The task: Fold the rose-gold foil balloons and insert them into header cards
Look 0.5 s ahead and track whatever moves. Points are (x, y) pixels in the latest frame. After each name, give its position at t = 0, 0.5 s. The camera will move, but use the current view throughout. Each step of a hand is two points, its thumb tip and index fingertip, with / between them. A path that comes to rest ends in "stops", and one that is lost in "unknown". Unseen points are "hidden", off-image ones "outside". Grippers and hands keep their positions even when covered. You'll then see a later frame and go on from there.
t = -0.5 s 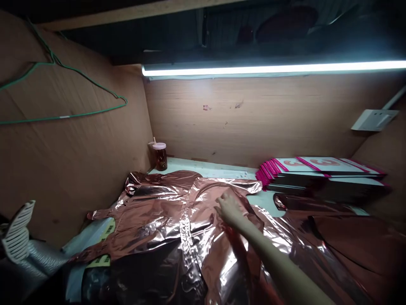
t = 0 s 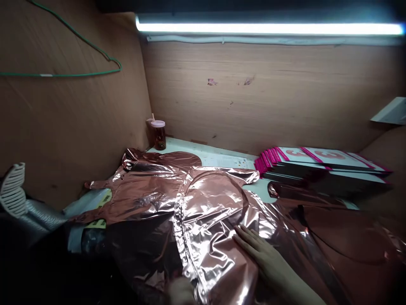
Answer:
right hand: (251, 251)/(233, 235) (253, 227)/(255, 241)

